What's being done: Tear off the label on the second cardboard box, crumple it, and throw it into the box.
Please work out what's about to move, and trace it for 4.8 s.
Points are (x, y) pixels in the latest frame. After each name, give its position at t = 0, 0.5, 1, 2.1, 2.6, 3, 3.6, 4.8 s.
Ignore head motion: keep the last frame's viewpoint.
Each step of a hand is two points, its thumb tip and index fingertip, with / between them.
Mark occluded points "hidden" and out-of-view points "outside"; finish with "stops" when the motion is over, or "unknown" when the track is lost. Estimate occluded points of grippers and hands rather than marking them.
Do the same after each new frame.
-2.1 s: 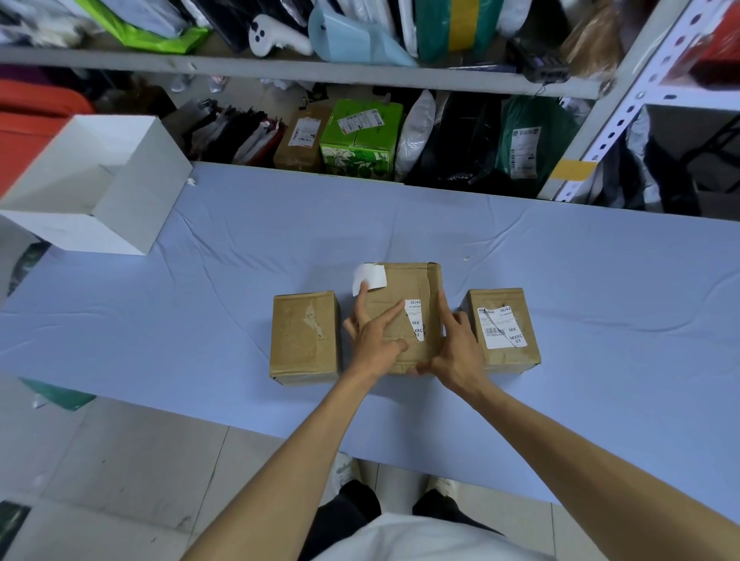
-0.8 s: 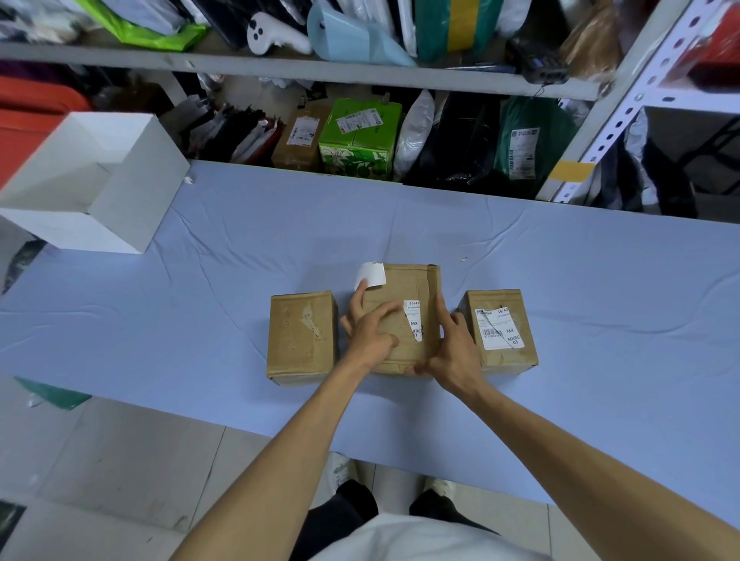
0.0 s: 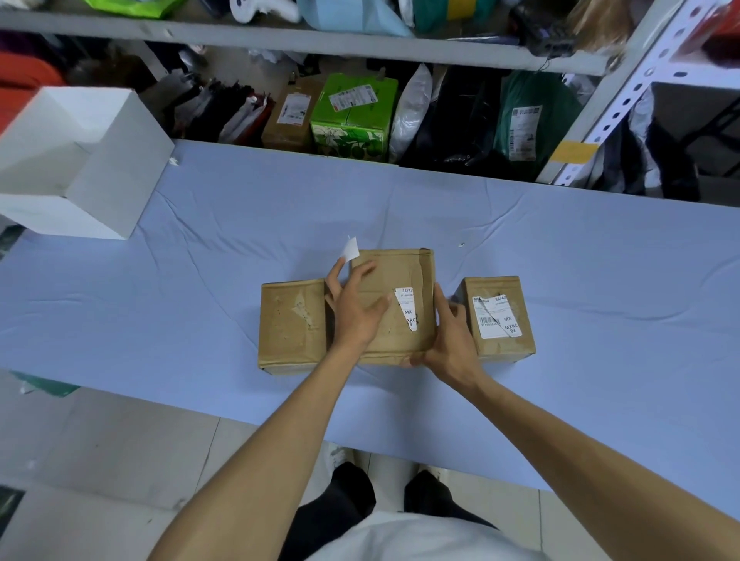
left hand: (393, 297)/(381, 266) (400, 294)/(394, 290) (398, 288)/(395, 290) (407, 293)/(401, 293) stops

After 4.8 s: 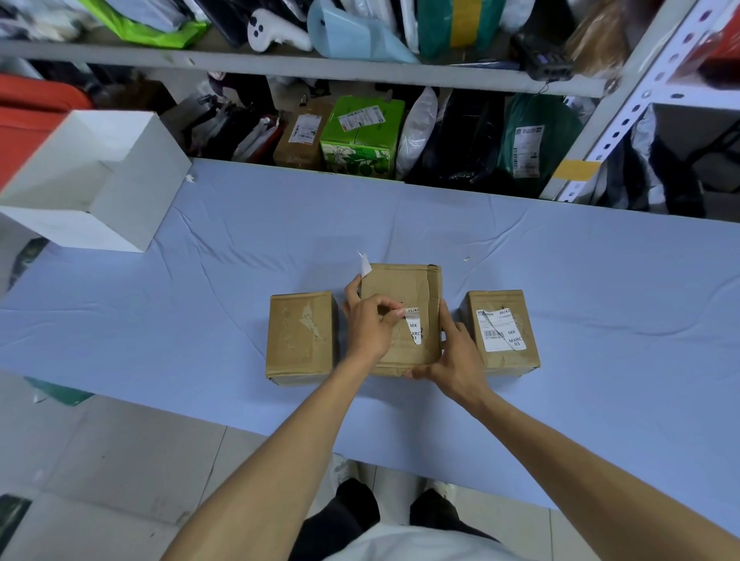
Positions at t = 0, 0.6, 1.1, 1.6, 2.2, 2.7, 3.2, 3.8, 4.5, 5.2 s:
large cardboard box: (400, 318) (401, 320) (399, 316) (399, 316) (400, 315) (399, 317) (395, 316) (397, 324) (397, 335) (400, 335)
torn white shipping label: (365, 265) (366, 266) (362, 263) (362, 263) (363, 263) (361, 265) (384, 284) (369, 294) (366, 298) (364, 282)
narrow white label strip: (413, 324) (414, 326) (411, 328) (410, 328) (409, 326) (400, 320) (385, 306) (374, 315) (375, 319) (367, 303)
left hand: (404, 310)/(402, 309) (406, 310)/(404, 311) (403, 313)/(400, 314) (402, 312)/(399, 312) (401, 311)/(399, 312) (388, 305)/(387, 307) (368, 285)/(370, 287) (351, 291)/(335, 277) (354, 299)/(339, 286) (368, 314)/(333, 264)
right hand: (404, 376)/(440, 295) (403, 377)/(441, 297) (403, 377)/(446, 297) (402, 376)/(447, 295) (402, 377)/(447, 295) (399, 379)/(442, 296) (398, 363)/(428, 292) (406, 384)/(453, 286) (392, 347)/(438, 274) (386, 351)/(443, 272)

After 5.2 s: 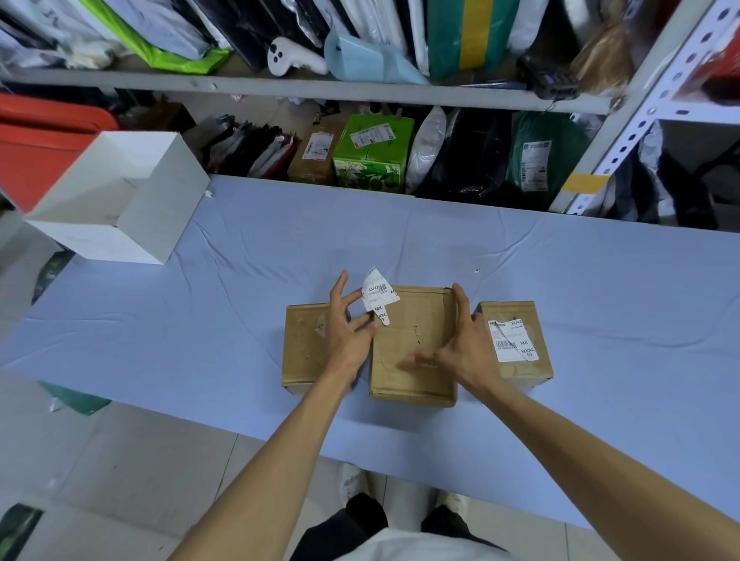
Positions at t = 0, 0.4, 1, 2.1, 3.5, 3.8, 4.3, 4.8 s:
torn white shipping label: (378, 293) (383, 292) (386, 292) (373, 289) (407, 302) (404, 299) (422, 295) (418, 290)
left hand: (382, 323)/(348, 275) (388, 326)/(351, 272) (388, 327)/(349, 270) (359, 287)/(350, 270) (407, 294)/(403, 290) (412, 299)/(413, 290) (418, 290)/(419, 288) (430, 298)/(417, 291)
right hand: (401, 360)/(455, 283) (423, 331)/(454, 289) (434, 313)/(458, 299) (444, 313)/(460, 304) (412, 303)/(412, 299) (411, 300)/(412, 307) (431, 294)/(435, 289) (433, 296)/(421, 287)

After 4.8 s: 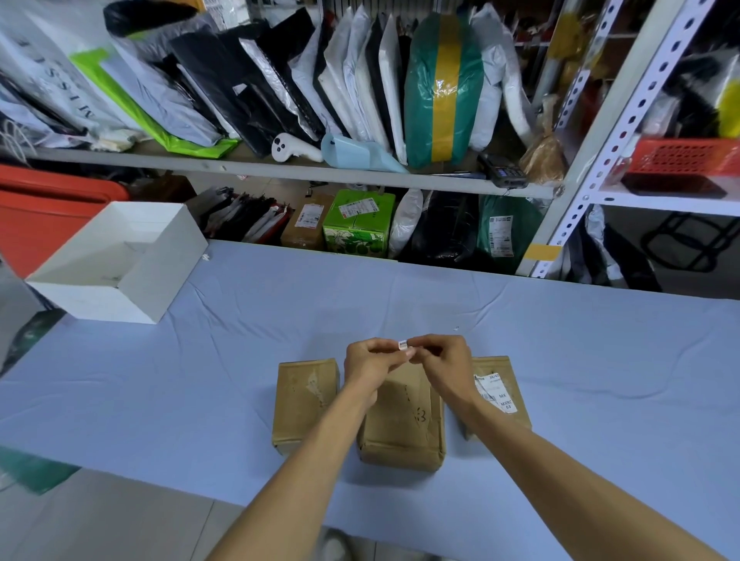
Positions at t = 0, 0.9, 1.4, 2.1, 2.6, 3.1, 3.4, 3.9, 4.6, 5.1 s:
torn white shipping label: (404, 346) (400, 344) (406, 339) (395, 329) (396, 336) (305, 349) (191, 359) (106, 312) hidden hidden
left hand: (415, 353)/(403, 347) (399, 339)/(400, 339) (406, 342)/(407, 331) (396, 329)/(394, 327) (399, 336)/(395, 335) (309, 354)/(304, 351) (194, 359)/(186, 358) (107, 318)/(103, 315) (46, 273)/(49, 265) (57, 261)/(57, 256)
right hand: (417, 351)/(406, 343) (400, 345)/(394, 340) (410, 339)/(404, 337) (400, 330)/(395, 328) (402, 335)/(401, 337) (310, 352)/(311, 346) (195, 359)/(197, 354) (111, 311)/(112, 308) (80, 263)/(77, 258) (81, 245)/(86, 233)

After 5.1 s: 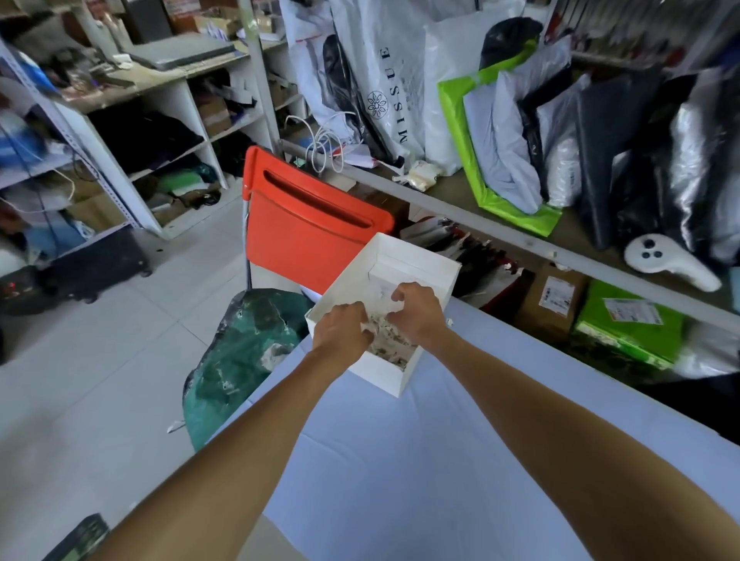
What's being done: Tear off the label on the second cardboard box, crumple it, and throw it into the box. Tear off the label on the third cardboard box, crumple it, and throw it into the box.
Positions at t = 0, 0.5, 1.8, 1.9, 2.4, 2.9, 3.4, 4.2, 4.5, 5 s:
left hand: (367, 330)/(363, 319) (385, 357)/(380, 343) outside outside outside outside outside outside outside outside
right hand: (392, 316)/(394, 297) (411, 359)/(422, 334) outside outside outside outside outside outside outside outside

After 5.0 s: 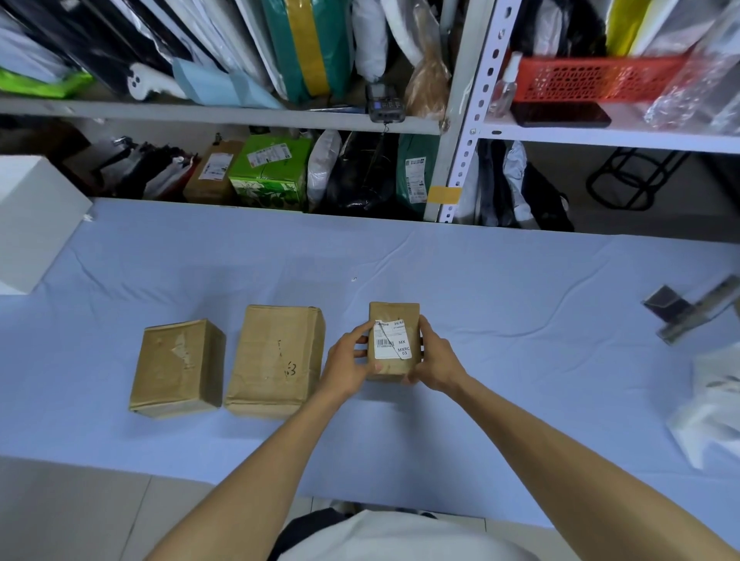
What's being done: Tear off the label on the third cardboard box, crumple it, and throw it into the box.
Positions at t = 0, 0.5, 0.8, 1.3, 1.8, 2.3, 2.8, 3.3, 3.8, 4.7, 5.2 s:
left hand: (378, 368)/(373, 323) (379, 369)/(379, 328) (379, 368)/(375, 324) (380, 371)/(370, 334) (376, 330)/(374, 327) (373, 325)/(375, 329) (374, 344)/(371, 314) (379, 368)/(370, 330) (380, 366)/(369, 331) (377, 329)/(374, 324) (379, 332)/(378, 333)
right hand: (409, 379)/(412, 323) (406, 378)/(412, 324) (407, 382)/(411, 323) (405, 381)/(410, 321) (406, 373)/(409, 326) (407, 382)/(411, 326) (407, 362)/(410, 328) (408, 367)/(405, 342) (406, 381)/(404, 341) (407, 387)/(411, 325) (410, 388)/(407, 327)

